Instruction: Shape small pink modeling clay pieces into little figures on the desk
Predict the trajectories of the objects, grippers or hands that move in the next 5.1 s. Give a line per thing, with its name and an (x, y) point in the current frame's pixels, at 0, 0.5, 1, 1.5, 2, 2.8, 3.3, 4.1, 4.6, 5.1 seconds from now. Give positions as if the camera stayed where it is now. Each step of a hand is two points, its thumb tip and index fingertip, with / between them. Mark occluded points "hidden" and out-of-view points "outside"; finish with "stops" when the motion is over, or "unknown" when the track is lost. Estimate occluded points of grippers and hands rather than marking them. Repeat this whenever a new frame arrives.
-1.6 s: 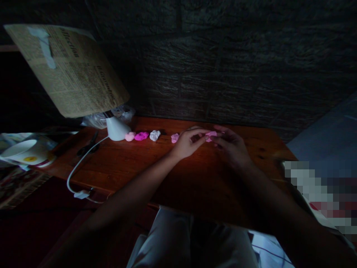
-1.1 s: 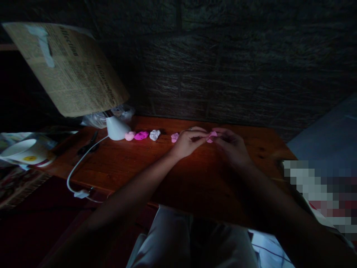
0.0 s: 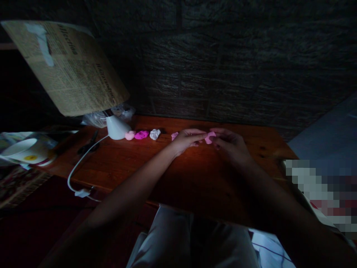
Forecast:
right hand: (209, 138)/(210, 131) (208, 137)/(211, 132) (207, 138)/(210, 134) (207, 138)/(207, 139) (207, 139)/(206, 141) (207, 139)/(209, 144) (208, 138)/(206, 142) (206, 141)/(204, 144) (205, 140)/(203, 144) (206, 143)/(206, 132)

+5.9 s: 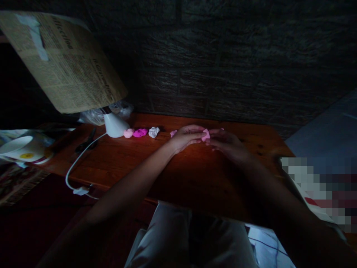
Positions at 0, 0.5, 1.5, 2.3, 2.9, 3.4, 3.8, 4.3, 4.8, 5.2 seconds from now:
left hand: (207, 134)/(205, 131) (209, 135)/(206, 136) (207, 138)/(204, 133) (206, 138)/(207, 141) (206, 132)/(202, 138) (204, 137)/(202, 143) (204, 137)/(203, 143) (207, 136)/(208, 139) (206, 134)/(205, 138) (205, 135)/(202, 139)
right hand: (206, 142)/(204, 134) (204, 142)/(201, 136) (205, 138)/(202, 136) (208, 136)/(203, 134) (210, 133)/(209, 132) (207, 137)/(203, 137) (206, 139)/(203, 141) (207, 139)/(203, 141) (207, 140)/(203, 142) (207, 138)/(204, 137)

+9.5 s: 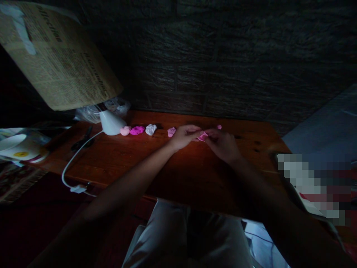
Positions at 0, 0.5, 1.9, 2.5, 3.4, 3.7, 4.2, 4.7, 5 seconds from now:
left hand: (204, 133)/(203, 131) (202, 128)/(203, 129) (203, 131)/(203, 129) (201, 129)/(202, 128) (204, 132)/(206, 131) (203, 130)/(206, 131) (203, 121)/(207, 130) (199, 118)/(206, 128) (200, 120)/(205, 130)

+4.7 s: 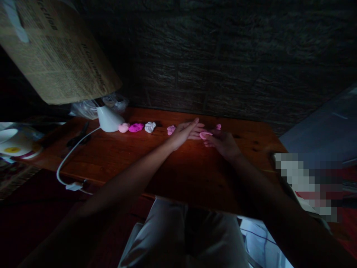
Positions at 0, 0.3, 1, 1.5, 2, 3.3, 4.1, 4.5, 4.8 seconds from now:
left hand: (199, 117)/(205, 127) (200, 119)/(205, 129) (201, 119)/(205, 131) (206, 133)/(206, 132) (205, 131)/(205, 133) stops
right hand: (198, 134)/(200, 136) (198, 136)/(200, 137) (197, 137)/(200, 140) (199, 134)/(202, 138) (203, 135)/(203, 136) (208, 130)/(206, 127) (207, 129)/(208, 128) (204, 132)/(205, 131) (201, 134)/(202, 138)

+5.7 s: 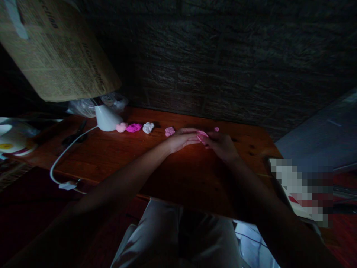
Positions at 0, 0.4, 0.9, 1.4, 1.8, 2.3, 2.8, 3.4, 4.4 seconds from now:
pink modeling clay piece: (202, 137) (203, 137) (206, 137) (201, 133) (200, 133) (199, 134) (200, 135) (199, 141) (197, 144)
left hand: (201, 134)/(204, 133) (202, 136)/(206, 135) (207, 137)/(208, 131) (198, 130)/(200, 128) (197, 131)/(200, 129) (197, 131)/(199, 129) (198, 133)/(200, 133) (197, 139)/(199, 141) (198, 143)/(200, 145)
right hand: (199, 135)/(200, 141) (197, 135)/(201, 143) (200, 135)/(200, 138) (205, 132)/(203, 132) (204, 133)/(202, 131) (201, 140)/(197, 137) (201, 139)/(199, 138) (200, 141)/(197, 141) (200, 142)/(199, 146)

